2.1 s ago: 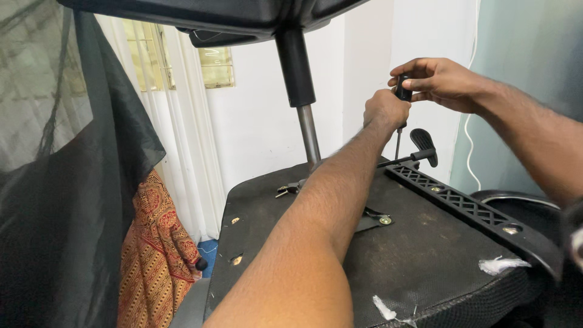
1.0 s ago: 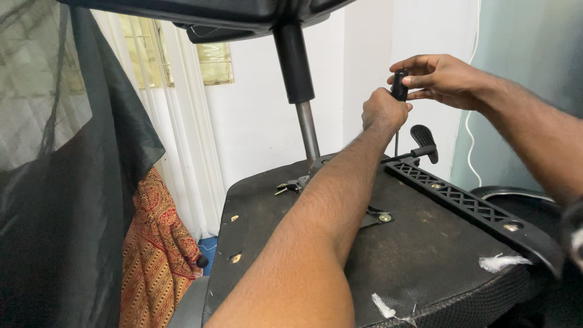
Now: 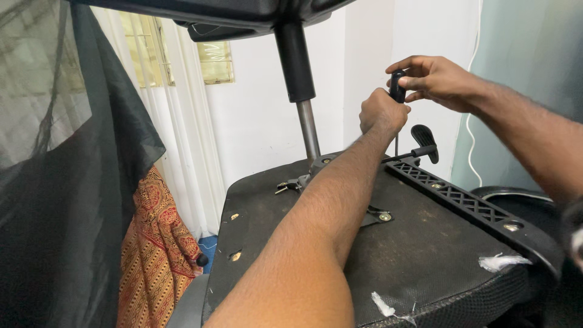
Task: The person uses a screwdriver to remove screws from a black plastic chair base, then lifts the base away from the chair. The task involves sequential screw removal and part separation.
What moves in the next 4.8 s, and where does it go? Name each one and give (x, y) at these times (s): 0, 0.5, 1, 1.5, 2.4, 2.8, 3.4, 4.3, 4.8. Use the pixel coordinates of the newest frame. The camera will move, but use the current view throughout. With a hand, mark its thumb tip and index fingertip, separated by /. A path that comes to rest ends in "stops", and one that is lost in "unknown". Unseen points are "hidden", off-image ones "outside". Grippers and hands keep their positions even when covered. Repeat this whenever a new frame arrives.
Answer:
right hand: (401, 82)/(393, 72) (395, 85)/(416, 76) (403, 83)/(397, 73) (392, 84)/(398, 73) (394, 83)/(396, 70) (395, 84)/(398, 71) (403, 76)/(396, 65) (400, 78)/(391, 68) (385, 85)/(402, 70)

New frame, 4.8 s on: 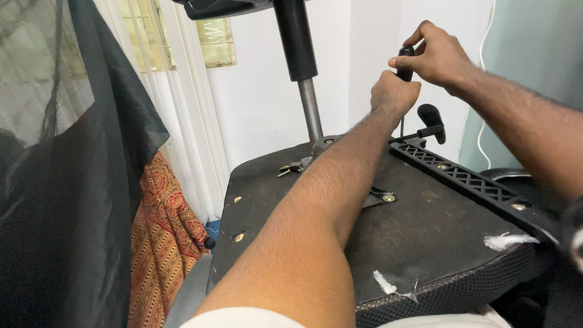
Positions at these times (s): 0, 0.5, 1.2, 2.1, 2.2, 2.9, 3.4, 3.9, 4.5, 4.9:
black-handled screwdriver: (404, 91) (405, 89) (406, 91) (402, 90) (402, 90) (406, 87) (404, 93) (406, 97) (550, 109) outside
left hand: (414, 88)/(399, 85) (412, 87)/(402, 87) (418, 89)/(401, 90) (416, 91)/(401, 89) (415, 90)/(401, 89) (416, 88)/(402, 79) (429, 81)/(407, 82) (418, 80)/(422, 92) (472, 138)/(449, 123) (515, 153)/(500, 145)
right hand: (396, 63)/(414, 47) (404, 61)/(396, 47) (408, 55)/(402, 45) (406, 59)/(396, 49) (403, 62)/(396, 50) (407, 60)/(398, 45) (402, 70)/(399, 54) (396, 71)/(416, 55) (572, 53)/(571, 69) outside

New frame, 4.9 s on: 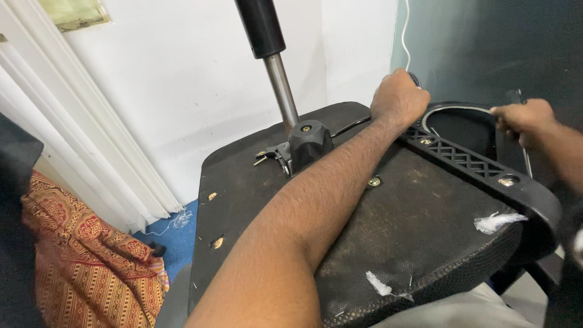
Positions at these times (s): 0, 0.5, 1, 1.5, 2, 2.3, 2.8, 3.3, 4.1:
black-handled screwdriver: (522, 135) (526, 145) (530, 154) (552, 117) (505, 137) (453, 176) (508, 163) outside (184, 226)
black plastic chair armrest with lattice bracket: (466, 129) (471, 135) (451, 124) (477, 84) (459, 122) (415, 154) (375, 201) (116, 253) (155, 233)
left hand: (417, 94)/(403, 88) (428, 108)/(418, 110) (425, 116)/(419, 117) (429, 79)/(415, 98) outside (479, 13)/(488, 18) unknown
right hand: (499, 113)/(511, 118) (521, 163)/(524, 177) (515, 120)/(516, 130) (533, 70)/(528, 79) (510, 50)/(501, 59) (505, 35)/(494, 44) outside unknown

